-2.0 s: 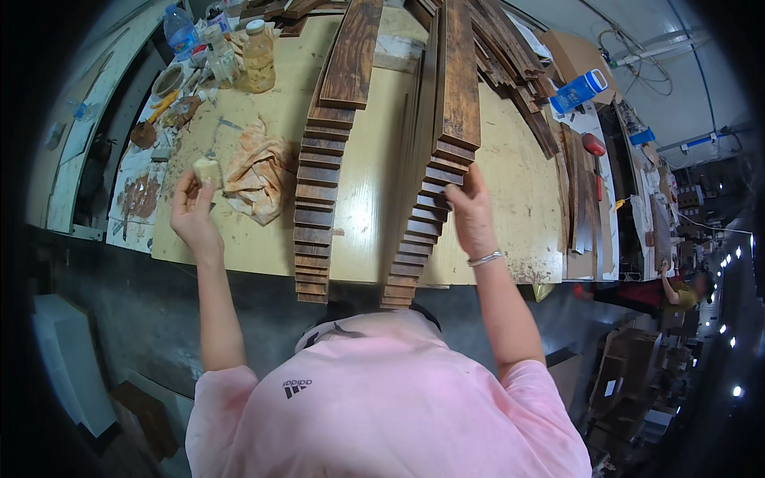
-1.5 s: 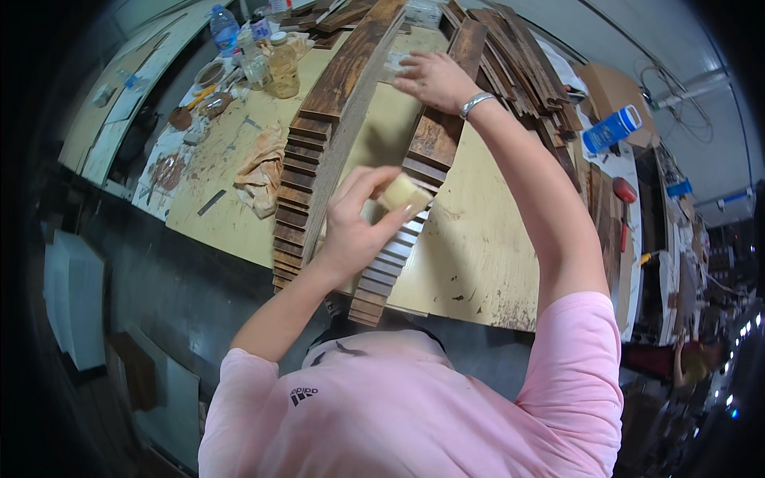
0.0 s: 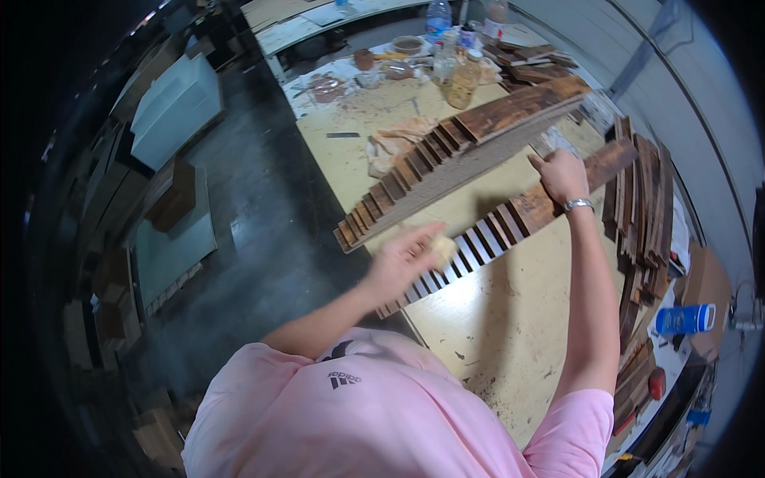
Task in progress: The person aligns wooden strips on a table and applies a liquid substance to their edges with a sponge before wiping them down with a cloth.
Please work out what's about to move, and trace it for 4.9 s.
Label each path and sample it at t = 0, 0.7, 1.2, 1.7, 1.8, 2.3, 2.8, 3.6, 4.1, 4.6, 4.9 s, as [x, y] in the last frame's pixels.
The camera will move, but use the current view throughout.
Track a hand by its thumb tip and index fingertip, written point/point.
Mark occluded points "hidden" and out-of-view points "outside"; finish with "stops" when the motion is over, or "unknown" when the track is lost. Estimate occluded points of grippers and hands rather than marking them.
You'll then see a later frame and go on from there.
small yellow sponge: [440, 250] [323, 99] [334, 86] [326, 85] [331, 93] [343, 88] [393, 146] [485, 221] [483, 204] [508, 268] [514, 229]
left hand: [437, 257]/[442, 227] [321, 107]/[319, 93] [330, 89]/[333, 83] [325, 90]/[326, 82] [328, 97]/[329, 89] [330, 87]/[344, 90] [373, 142]/[397, 126] [461, 229]/[491, 205] [463, 219]/[490, 194] [486, 262]/[506, 241] [493, 234]/[521, 217]
right hand: [530, 158]/[549, 174] [554, 175]/[568, 192] [558, 185]/[567, 193] [559, 187]/[568, 195] [559, 185]/[568, 194] [559, 183]/[569, 192] [533, 151]/[545, 172] [529, 168]/[540, 185] [528, 168]/[538, 183] [527, 170]/[532, 171] [528, 169]/[534, 176]

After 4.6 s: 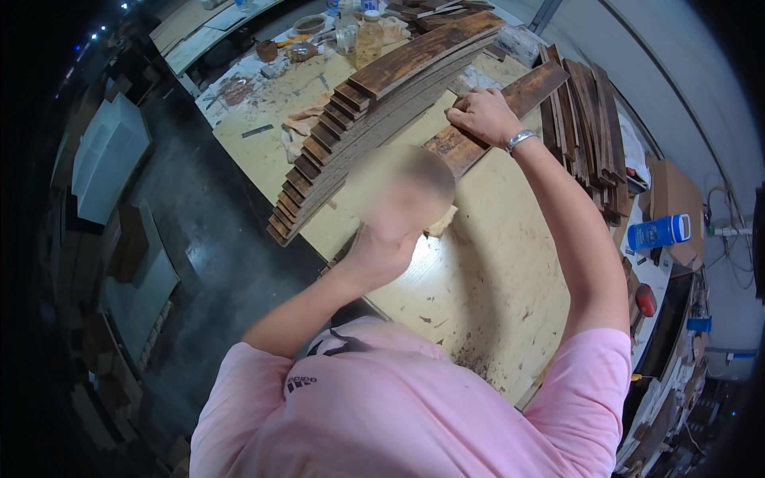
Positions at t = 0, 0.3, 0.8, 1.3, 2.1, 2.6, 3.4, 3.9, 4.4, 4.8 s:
small yellow sponge: [441, 220] [437, 178] [422, 150] [415, 165] [404, 188] [412, 225] hidden hidden hidden [393, 273]
left hand: [418, 220]/[431, 193] [416, 189]/[442, 164] [401, 160]/[426, 130] [391, 175]/[415, 149] [385, 197]/[401, 171] [396, 232]/[417, 209] [376, 236]/[387, 204] [385, 271]/[402, 249] [402, 237]/[421, 217] [382, 283]/[398, 265]

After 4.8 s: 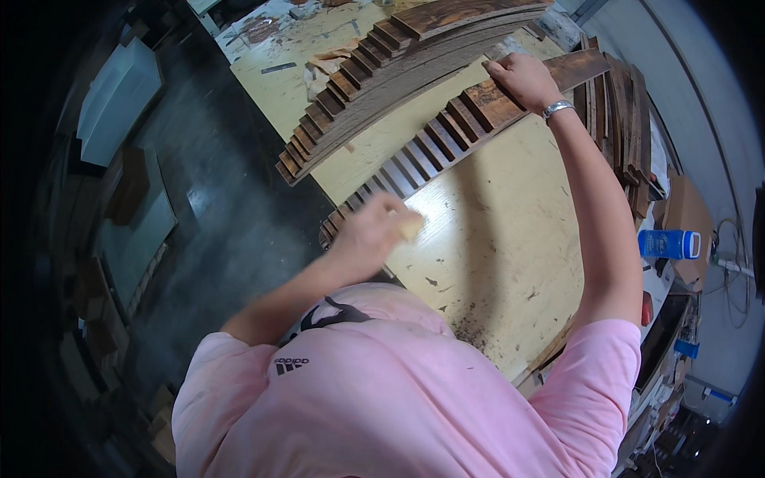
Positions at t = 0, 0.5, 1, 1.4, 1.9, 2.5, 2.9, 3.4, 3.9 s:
small yellow sponge: [409, 226] [391, 175] [388, 208] [398, 244] [393, 234] [364, 205] [342, 199] [317, 192] [355, 252]
left hand: [394, 235]/[415, 218] [379, 187]/[392, 162] [379, 218]/[391, 196] [381, 252]/[400, 235] [390, 236]/[396, 221] [370, 215]/[370, 200] [352, 207]/[352, 194] [329, 198]/[327, 183] [355, 255]/[358, 242]

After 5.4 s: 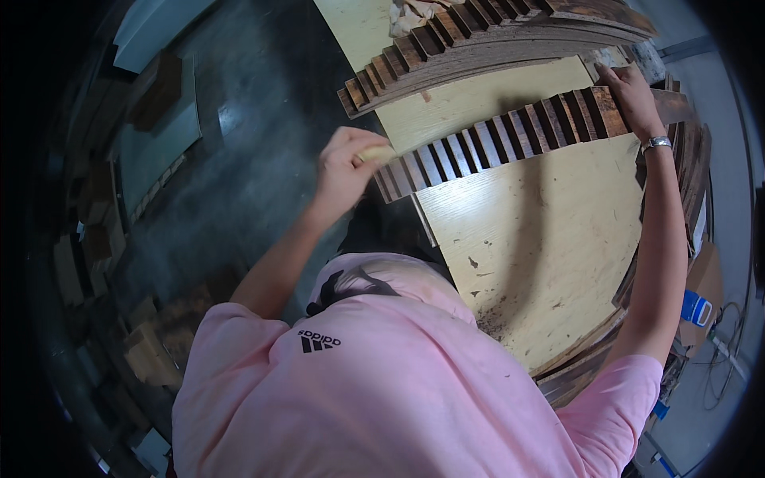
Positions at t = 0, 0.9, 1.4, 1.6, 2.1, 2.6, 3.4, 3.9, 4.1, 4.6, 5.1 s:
small yellow sponge: [375, 154] [377, 168] [369, 155] [366, 175] [357, 130] [469, 24] outside [508, 50] outside [487, 25] [486, 24]
left hand: [379, 163]/[387, 145] [365, 162]/[381, 149] [361, 156]/[378, 144] [358, 172]/[372, 159] [356, 134]/[361, 114] [464, 30]/[476, 5] [520, 7]/outside [503, 38]/[516, 16] [492, 15]/outside [487, 28]/[490, 2] [471, 31]/[471, 7]
right hand: [595, 63]/[612, 90] [596, 67]/[606, 85] [599, 67]/[607, 85] [599, 65]/[605, 84] [602, 52]/[603, 65] outside/[556, 10] outside/[548, 6] stops

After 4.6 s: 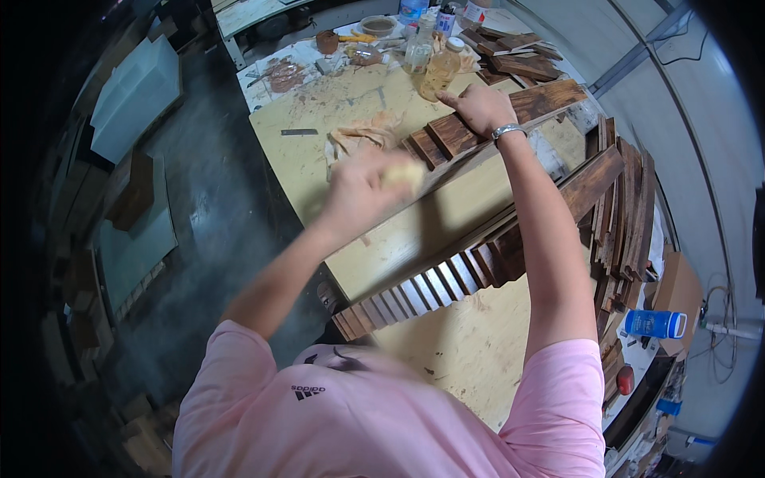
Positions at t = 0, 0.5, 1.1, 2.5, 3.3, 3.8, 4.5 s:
small yellow sponge: [403, 177] [403, 173] [356, 147] [359, 213] [317, 197] [339, 234] [333, 246]
left hand: [403, 180]/[403, 150] [391, 183]/[388, 157] [369, 165]/[375, 141] [359, 222]/[358, 204] [323, 218]/[317, 197] [337, 242]/[336, 227] [322, 243]/[328, 230]
right hand: [437, 96]/[467, 110] [439, 96]/[467, 108] [438, 95]/[467, 107] [445, 98]/[472, 103] [451, 103]/[467, 96] [454, 99]/[458, 92] [469, 98]/[454, 89]

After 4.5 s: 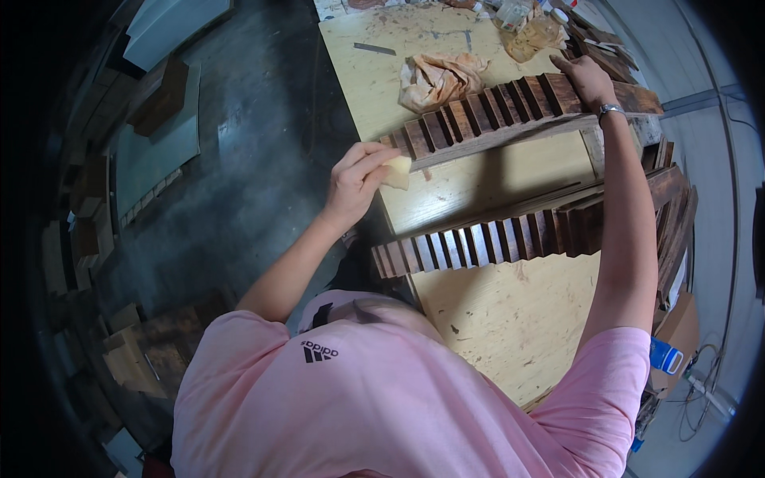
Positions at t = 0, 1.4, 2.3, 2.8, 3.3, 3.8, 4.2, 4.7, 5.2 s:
small yellow sponge: [396, 171] [369, 130] [355, 164] [344, 185] [344, 138] [333, 159] [339, 150] [337, 179] [391, 124]
left hand: [383, 165]/[395, 151] [378, 155]/[370, 124] [362, 178]/[355, 162] [350, 190]/[345, 172] [341, 145]/[350, 128] [331, 166]/[336, 149] [338, 159]/[344, 143] [345, 196]/[338, 178] [393, 138]/[392, 112]
right hand: [563, 69]/[548, 56] [568, 72]/[549, 57] [562, 67]/[552, 59] [561, 64]/[559, 66] [569, 70]/[556, 59] [568, 69]/[557, 59] [566, 65]/[556, 58] [566, 66]/[556, 57] [561, 66]/[563, 67]

